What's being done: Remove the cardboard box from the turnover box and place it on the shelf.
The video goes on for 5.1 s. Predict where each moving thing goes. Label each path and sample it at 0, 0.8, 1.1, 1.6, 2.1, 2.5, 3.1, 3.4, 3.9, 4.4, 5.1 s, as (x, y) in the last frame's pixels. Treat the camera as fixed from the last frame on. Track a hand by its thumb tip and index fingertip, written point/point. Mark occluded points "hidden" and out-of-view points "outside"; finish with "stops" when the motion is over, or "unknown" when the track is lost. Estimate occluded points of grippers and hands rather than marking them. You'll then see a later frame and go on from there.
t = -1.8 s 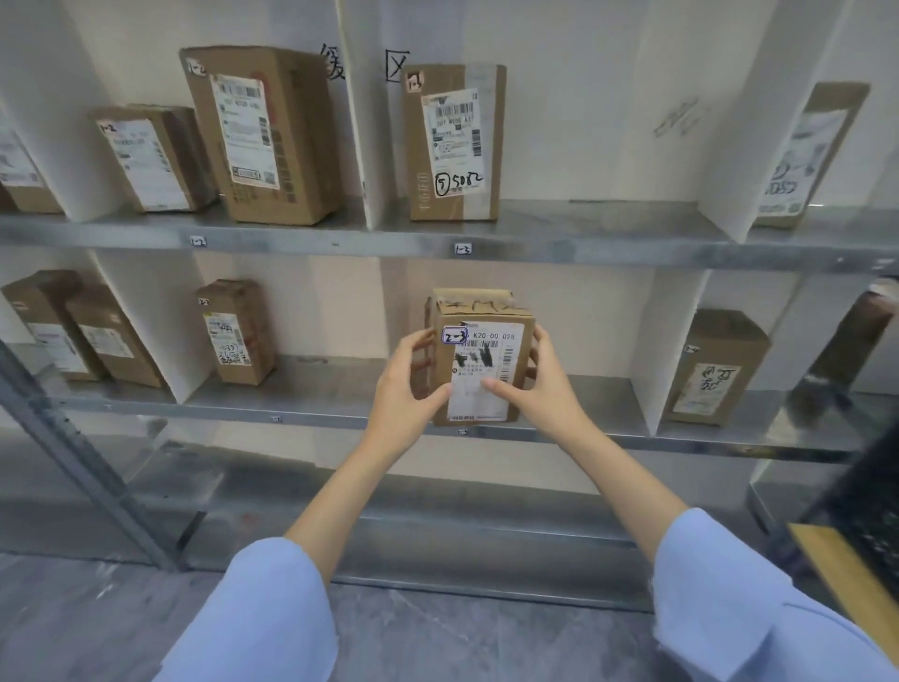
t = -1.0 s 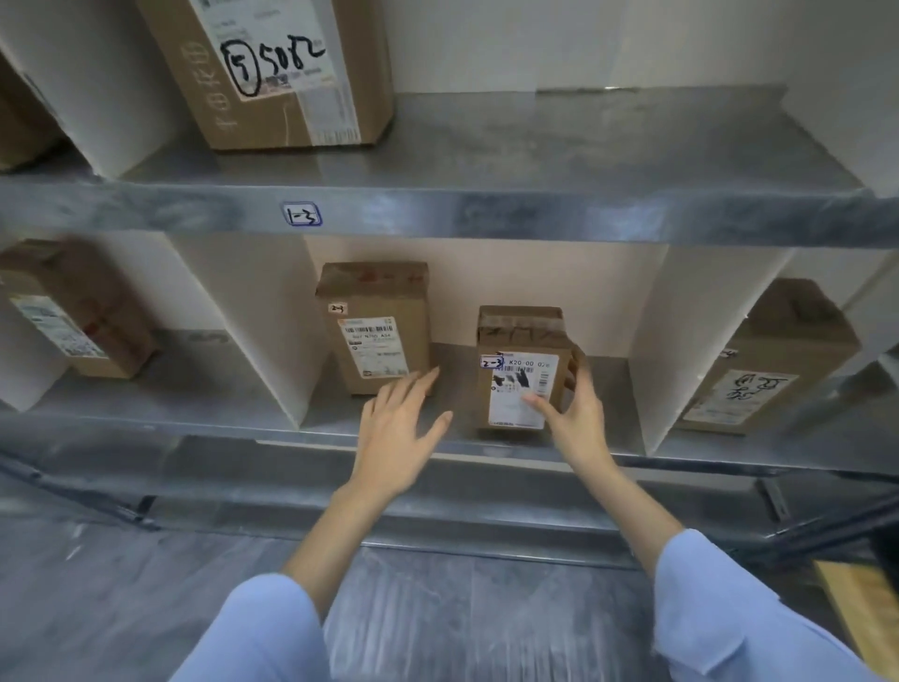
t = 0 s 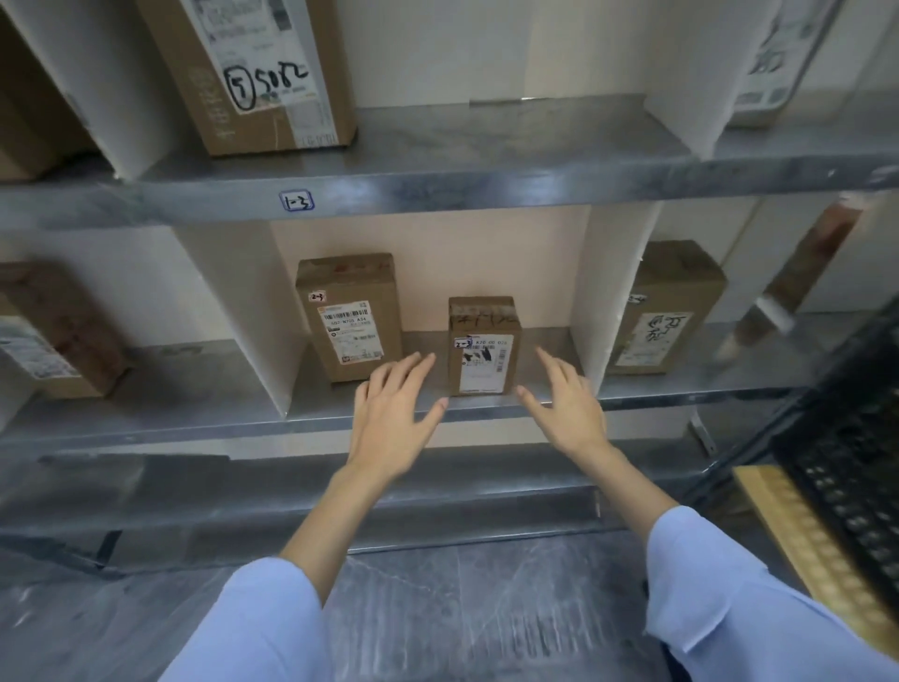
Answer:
left hand: (442, 393)/(427, 351) (751, 484)/(739, 393) outside outside outside outside outside outside outside outside outside
right hand: (518, 384)/(540, 345) (844, 496)/outside outside outside outside outside outside outside outside outside outside

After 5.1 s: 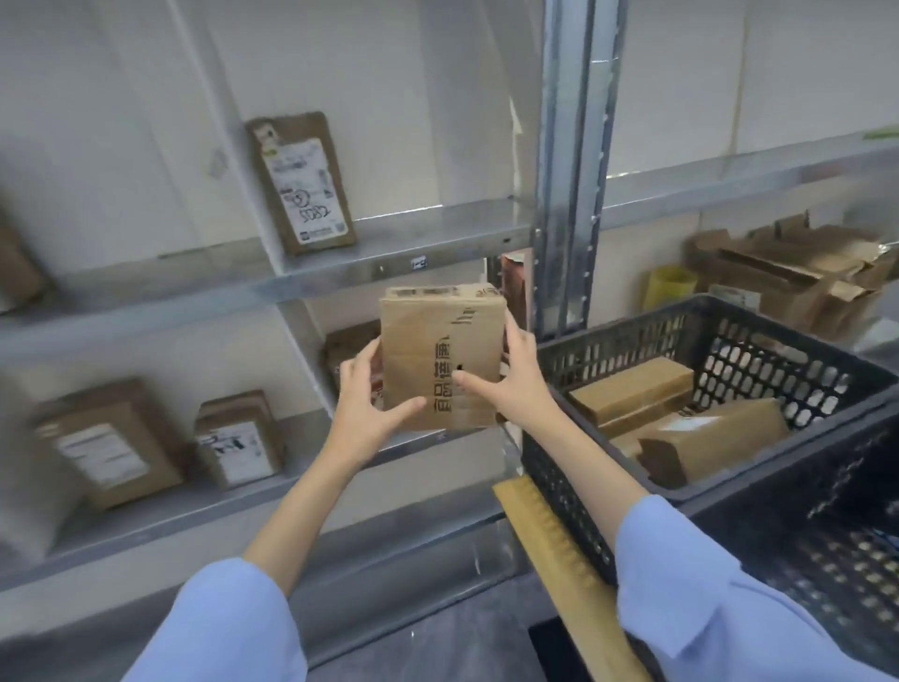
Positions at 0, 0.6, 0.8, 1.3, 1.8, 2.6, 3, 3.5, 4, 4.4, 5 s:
square cardboard box with printed Chinese characters (2-2): (441, 356) (160, 440) (57, 494) outside outside outside outside outside outside outside outside
left hand: (427, 397)/(388, 334) (149, 517)/(69, 453) (25, 587)/outside outside outside outside outside outside outside outside outside
right hand: (450, 372)/(501, 302) (195, 479)/(243, 406) (96, 523)/(163, 446) outside outside outside outside outside outside outside outside

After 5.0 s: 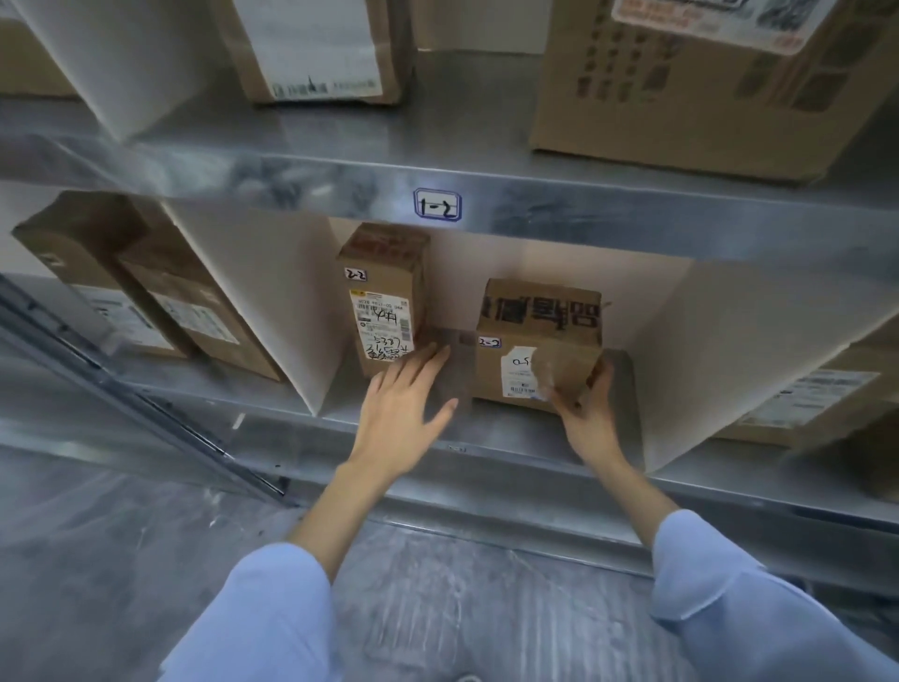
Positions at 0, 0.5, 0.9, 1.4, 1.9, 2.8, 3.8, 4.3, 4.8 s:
left hand: (451, 396)/(441, 347) (469, 414)/(461, 362) (595, 477)/(582, 407) outside unknown
right hand: (540, 382)/(583, 351) (564, 413)/(601, 381) (641, 477)/(669, 422) outside unknown

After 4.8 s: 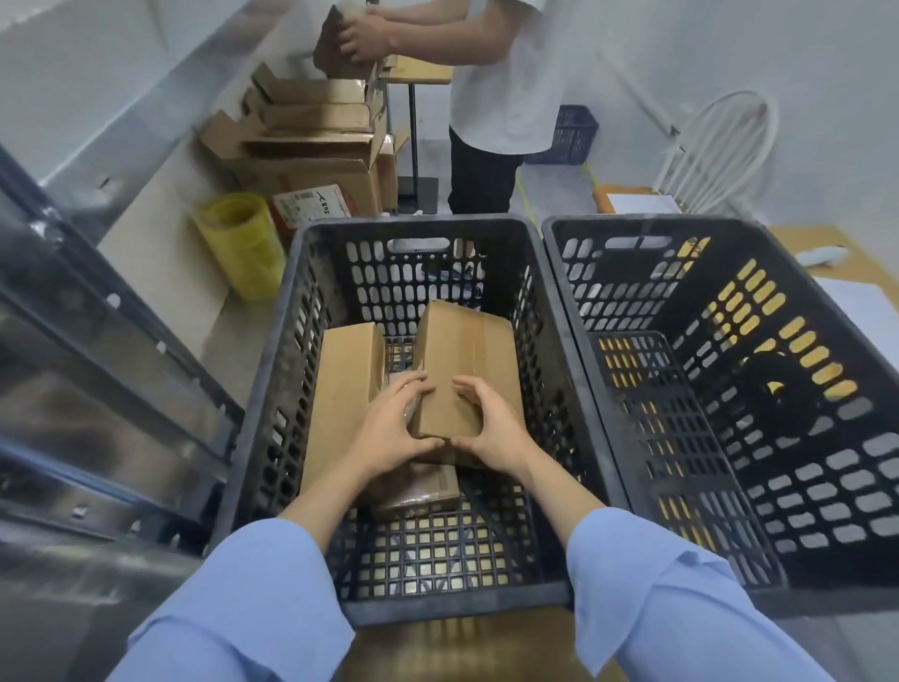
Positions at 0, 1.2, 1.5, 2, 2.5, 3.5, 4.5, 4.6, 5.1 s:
large cardboard box with red sticker (1-4): (466, 377) (450, 339) (443, 313) (450, 305) (575, 404) hidden hidden hidden hidden
left hand: (444, 441)/(431, 384) (421, 396)/(395, 323) (410, 379)/(367, 304) (422, 396)/(360, 327) (507, 503)/(401, 430) unknown
right hand: (448, 444)/(457, 384) (448, 407)/(504, 328) (454, 383)/(510, 306) (480, 358)/(518, 295) (557, 436)/(573, 313) unknown

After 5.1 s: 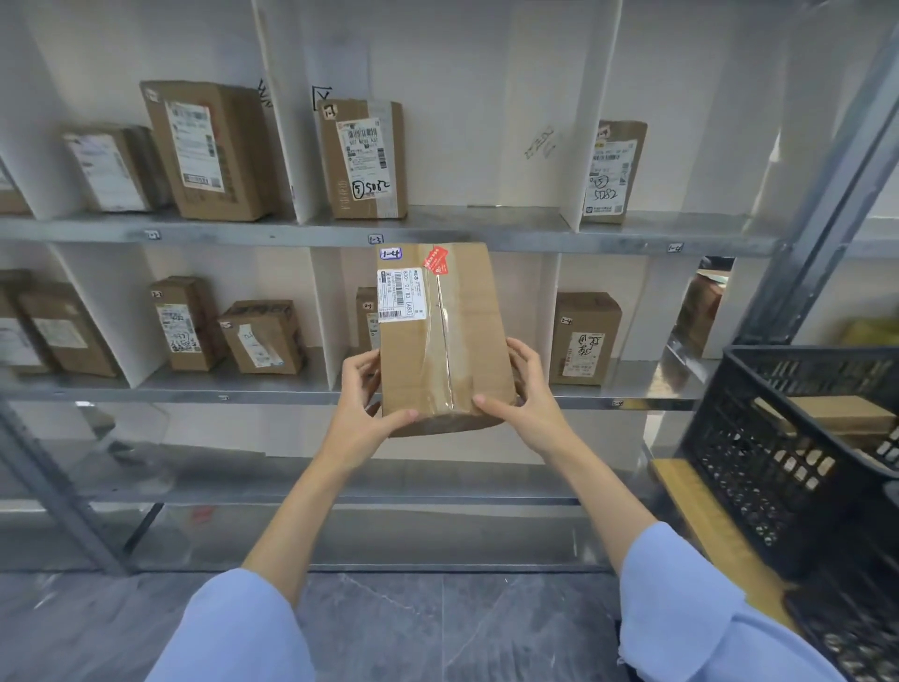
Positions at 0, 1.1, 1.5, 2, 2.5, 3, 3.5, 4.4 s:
large cardboard box with red sticker (1-4): (442, 337) (545, 306) (635, 248) (742, 167) (704, 158) (689, 159) (674, 227) (674, 227)
left hand: (422, 414)/(385, 354) (508, 340)/(487, 296) (602, 276)/(592, 237) (662, 215)/(654, 177) (648, 219)/(639, 186) (670, 225)/(661, 191) (766, 254)/(764, 221) (827, 383)/(835, 357)
right hand: (472, 401)/(503, 342) (550, 346)/(608, 301) (646, 285)/(704, 243) (749, 201)/(811, 162) (720, 185)/(764, 154) (724, 191)/(762, 165) (801, 251)/(826, 226) (845, 389)/(893, 387)

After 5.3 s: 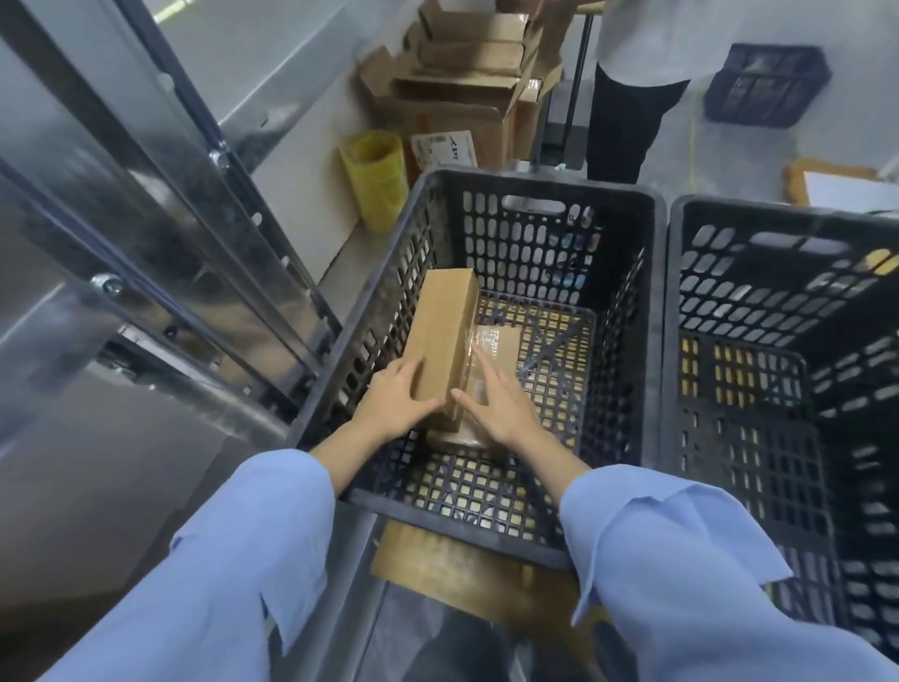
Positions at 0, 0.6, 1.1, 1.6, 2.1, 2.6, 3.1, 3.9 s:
long narrow cardboard box (1-3): (441, 342) (449, 343) (454, 343) (468, 321) (493, 285) (420, 347) outside hidden
left hand: (442, 398)/(418, 351) (442, 391)/(421, 337) (447, 390)/(430, 341) (458, 370)/(435, 306) (488, 337)/(433, 256) (430, 459)/(338, 386) outside unknown
right hand: (448, 389)/(472, 339) (459, 389)/(479, 339) (457, 390)/(479, 340) (452, 369)/(487, 318) (489, 321)/(524, 241) (429, 408)/(440, 319) outside/(234, 526) unknown

